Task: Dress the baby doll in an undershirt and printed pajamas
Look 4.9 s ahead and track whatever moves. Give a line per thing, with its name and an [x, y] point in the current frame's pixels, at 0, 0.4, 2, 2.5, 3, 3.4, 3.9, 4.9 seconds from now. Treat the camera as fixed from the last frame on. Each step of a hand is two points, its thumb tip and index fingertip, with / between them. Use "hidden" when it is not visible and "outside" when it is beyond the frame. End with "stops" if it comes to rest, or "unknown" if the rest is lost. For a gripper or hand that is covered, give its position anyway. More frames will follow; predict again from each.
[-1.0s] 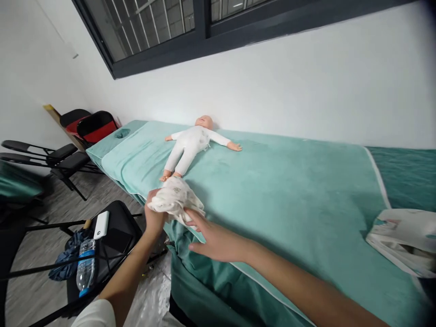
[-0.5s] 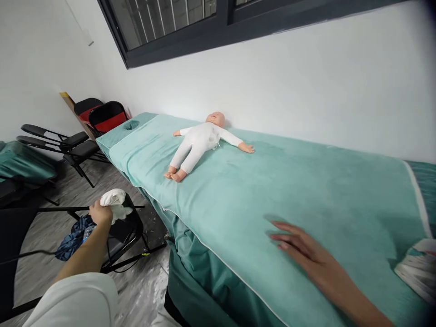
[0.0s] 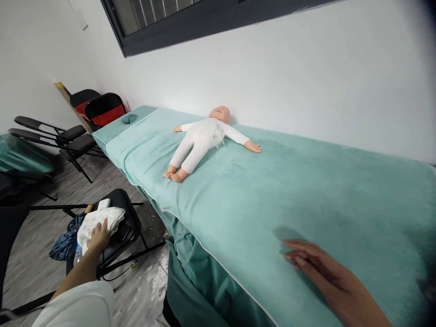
white crumpled diaper: [99, 224] [99, 223] [127, 214] stops
printed baby wrap top: outside outside outside outside outside outside [335, 199] [334, 202]
printed baby pajama pants: hidden hidden outside outside outside outside [400, 221] [414, 224]
left hand: [110, 233]/[107, 220] [114, 229]/[116, 215] unknown

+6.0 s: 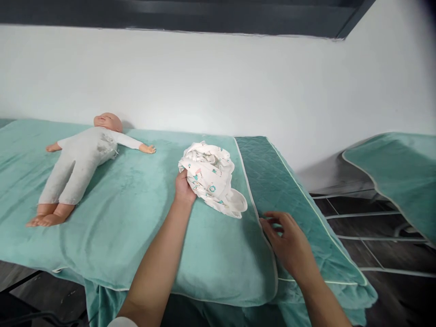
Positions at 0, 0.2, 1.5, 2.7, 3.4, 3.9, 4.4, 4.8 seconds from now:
printed baby wrap top: [204, 170] [209, 173] [210, 184] [189, 174] [186, 199] [185, 199] [185, 189] [186, 184]
printed baby pajama pants: [218, 187] [220, 194] [286, 206] [286, 211] stops
left hand: [194, 167]/[196, 158] [203, 171]/[199, 158] [191, 161]/[196, 158] [120, 159]/[133, 148] [158, 173]/[160, 166] [172, 180]/[167, 167] [172, 169]/[168, 162] [173, 161]/[168, 160]
right hand: [262, 218]/[263, 216] [235, 195]/[246, 171] [267, 190]/[280, 185] [245, 162]/[229, 154] [212, 177]/[204, 169] [192, 181]/[201, 172] [197, 171]/[201, 159] [193, 164]/[200, 157]

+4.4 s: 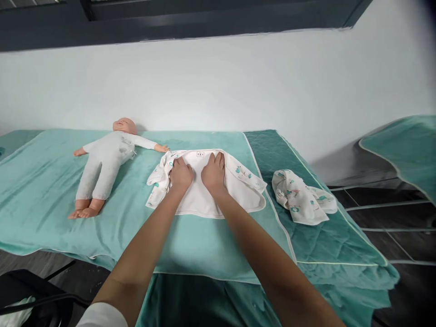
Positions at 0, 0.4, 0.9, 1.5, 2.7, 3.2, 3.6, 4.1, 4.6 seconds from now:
left hand: [187, 165]/[182, 159] [187, 158]/[182, 157] [186, 160]/[179, 160] [188, 169]/[181, 162] [138, 160]/[135, 153] [150, 162]/[154, 160] stops
right hand: [211, 166]/[213, 154] [206, 160]/[212, 153] [204, 161]/[212, 153] [199, 172]/[204, 162] [199, 186]/[202, 175] [221, 168]/[217, 159] [244, 164]/[247, 167] [258, 154]/[261, 151] [228, 166]/[228, 159]

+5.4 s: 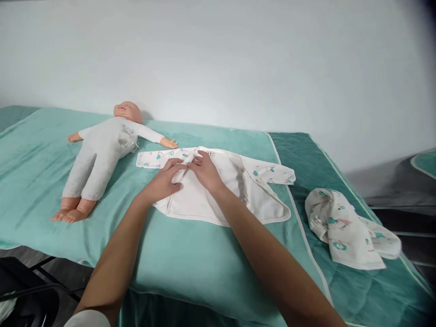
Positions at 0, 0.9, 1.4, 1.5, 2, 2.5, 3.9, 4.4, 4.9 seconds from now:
left hand: [179, 186]/[190, 170] [186, 186]/[187, 167] [163, 171]/[167, 163] [161, 172]/[164, 161] [164, 180]/[173, 156] [161, 177]/[166, 160] [183, 203]/[186, 205] [182, 199]/[189, 191] [179, 197]/[182, 200]
right hand: [188, 165]/[194, 152] [189, 155]/[190, 152] [184, 160]/[183, 150] [182, 163]/[179, 152] [175, 170]/[176, 154] [174, 169]/[176, 153] [179, 160]/[177, 155] [180, 165]/[172, 162] [209, 170]/[207, 158]

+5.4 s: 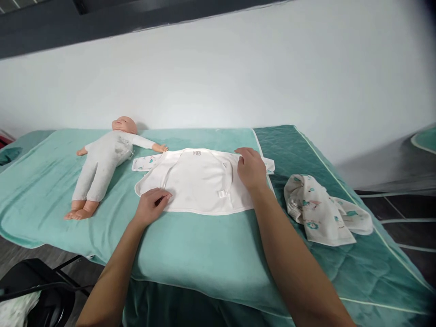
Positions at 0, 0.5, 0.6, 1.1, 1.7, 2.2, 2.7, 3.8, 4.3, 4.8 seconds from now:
baby doll: [110, 149] [110, 149] [110, 149] [110, 149] [110, 149] [110, 149] [110, 149] [110, 149] [115, 150] [160, 146]
left hand: [169, 196]/[171, 199] [169, 196]/[171, 200] [169, 196]/[171, 200] [168, 196]/[170, 200] [168, 196]/[170, 199] [164, 205]/[167, 207] [158, 214]/[163, 215] [98, 171]/[95, 163] [100, 154]/[113, 161] [144, 156]/[154, 154]
right hand: [242, 159]/[232, 151] [230, 159]/[225, 155] [228, 161]/[222, 156] [217, 169]/[216, 158] [211, 182]/[212, 170] [205, 225]/[208, 205] [192, 217]/[196, 196] [124, 163]/[131, 148] [114, 130]/[122, 126] [161, 115]/[172, 114]

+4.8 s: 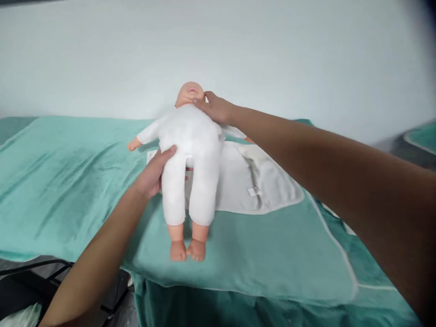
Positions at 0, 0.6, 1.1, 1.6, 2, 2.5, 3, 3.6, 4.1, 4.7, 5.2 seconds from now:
baby doll: [191, 134] [242, 155] [239, 152] [243, 152] [244, 151] [245, 151] [245, 151] [245, 152] [240, 153] stops
printed baby wrap top: [232, 179] [232, 179] [212, 182] stops
left hand: [178, 146]/[181, 145] [222, 152]/[220, 158] [207, 160]/[210, 164] [184, 157]/[186, 156] [178, 153]/[178, 152] [174, 153]/[172, 151] [174, 152]/[172, 150] [174, 152]/[172, 149] [187, 152]/[187, 151] [181, 153]/[177, 153] [188, 151]/[188, 153]
right hand: [192, 97]/[198, 98] [245, 119]/[246, 112] [186, 157]/[187, 148] [192, 150]/[192, 146] [186, 154]/[193, 151] [190, 156]/[199, 153] [190, 156]/[199, 155] [191, 156]/[201, 155] [189, 153]/[193, 151] [227, 137]/[224, 131] [263, 144]/[261, 139]

